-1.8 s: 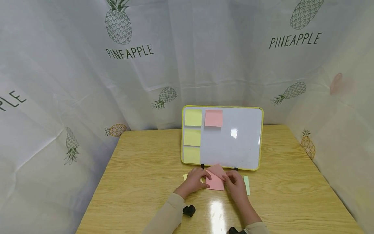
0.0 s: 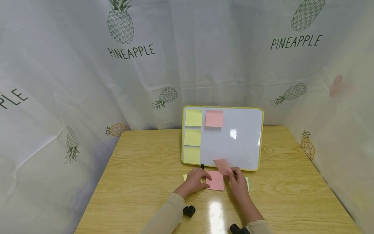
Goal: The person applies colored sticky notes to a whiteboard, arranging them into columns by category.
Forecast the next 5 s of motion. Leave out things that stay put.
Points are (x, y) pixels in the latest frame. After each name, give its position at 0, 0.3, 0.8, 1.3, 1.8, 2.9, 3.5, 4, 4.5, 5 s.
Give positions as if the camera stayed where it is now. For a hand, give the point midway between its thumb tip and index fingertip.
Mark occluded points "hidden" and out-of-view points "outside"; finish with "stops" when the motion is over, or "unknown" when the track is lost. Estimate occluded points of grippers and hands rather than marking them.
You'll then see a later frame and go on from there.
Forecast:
pink sticky note: (223, 166) (223, 164) (219, 161) (218, 156) (215, 149) (213, 140) stops
left hand: (212, 186) (212, 187) (211, 183) (207, 170) (202, 154) (202, 139) (208, 146) (210, 146) (209, 142) (209, 140)
right hand: (231, 173) (231, 171) (228, 168) (227, 162) (224, 155) (219, 146) (219, 145) (219, 145) (221, 146) (217, 147)

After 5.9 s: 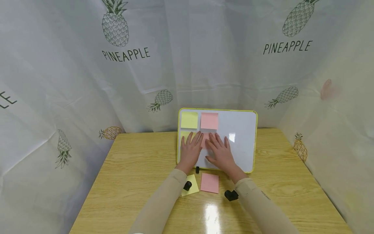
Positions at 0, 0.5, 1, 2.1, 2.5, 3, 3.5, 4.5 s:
left hand: (204, 142) (204, 142) (203, 152) (206, 182) (207, 189) stops
right hand: (207, 150) (209, 149) (212, 158) (214, 184) (213, 191) stops

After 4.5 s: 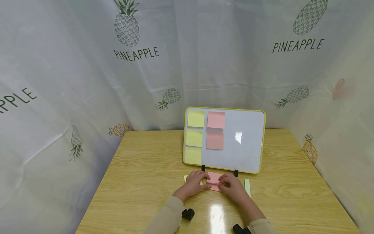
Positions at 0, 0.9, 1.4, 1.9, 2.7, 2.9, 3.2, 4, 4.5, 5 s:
pink sticky note: (214, 179) (215, 179) (216, 178) (216, 177) (218, 175) (219, 174) (222, 172) (224, 168) (222, 165) (217, 161)
left hand: (212, 186) (211, 184) (211, 184) (211, 184) (211, 184) (211, 184) (211, 185) (211, 184) (210, 181) (215, 168)
right hand: (220, 189) (222, 187) (224, 184) (225, 182) (228, 179) (229, 179) (230, 178) (235, 174) (232, 171) (227, 168)

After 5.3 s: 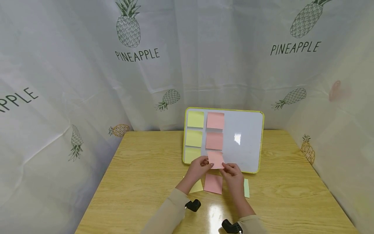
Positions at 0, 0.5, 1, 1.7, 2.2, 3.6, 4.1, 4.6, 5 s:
left hand: (213, 164) (209, 161) (209, 160) (209, 159) (208, 160) (207, 164) (209, 166) (217, 171) (225, 179)
right hand: (222, 169) (221, 168) (220, 167) (219, 166) (214, 164) (214, 167) (219, 169) (233, 174) (244, 184)

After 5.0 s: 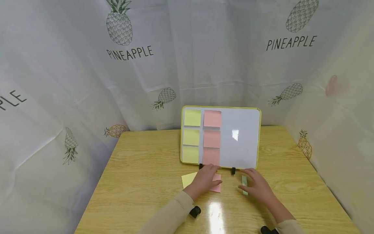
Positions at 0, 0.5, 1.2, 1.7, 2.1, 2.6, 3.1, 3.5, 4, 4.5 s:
narrow green sticky note pad: (245, 185) (245, 185) (234, 185) (231, 186) (228, 187) stops
narrow green sticky note: hidden hidden hidden hidden hidden hidden (229, 183) (230, 182) (231, 179) (231, 174)
left hand: (223, 178) (226, 185) (225, 190) (226, 192) (227, 191) stops
right hand: (242, 181) (245, 188) (234, 189) (231, 189) (229, 189) (229, 188) (230, 190) (231, 185) (234, 178) (235, 173)

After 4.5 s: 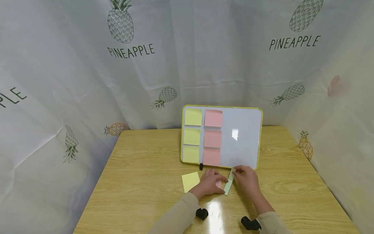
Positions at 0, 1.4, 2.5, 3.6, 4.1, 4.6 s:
narrow green sticky note: (232, 174) (239, 162) (236, 136) (233, 121) stops
left hand: (229, 190) (229, 191) (226, 164) (225, 120) stops
right hand: (236, 173) (239, 163) (238, 143) (236, 124) stops

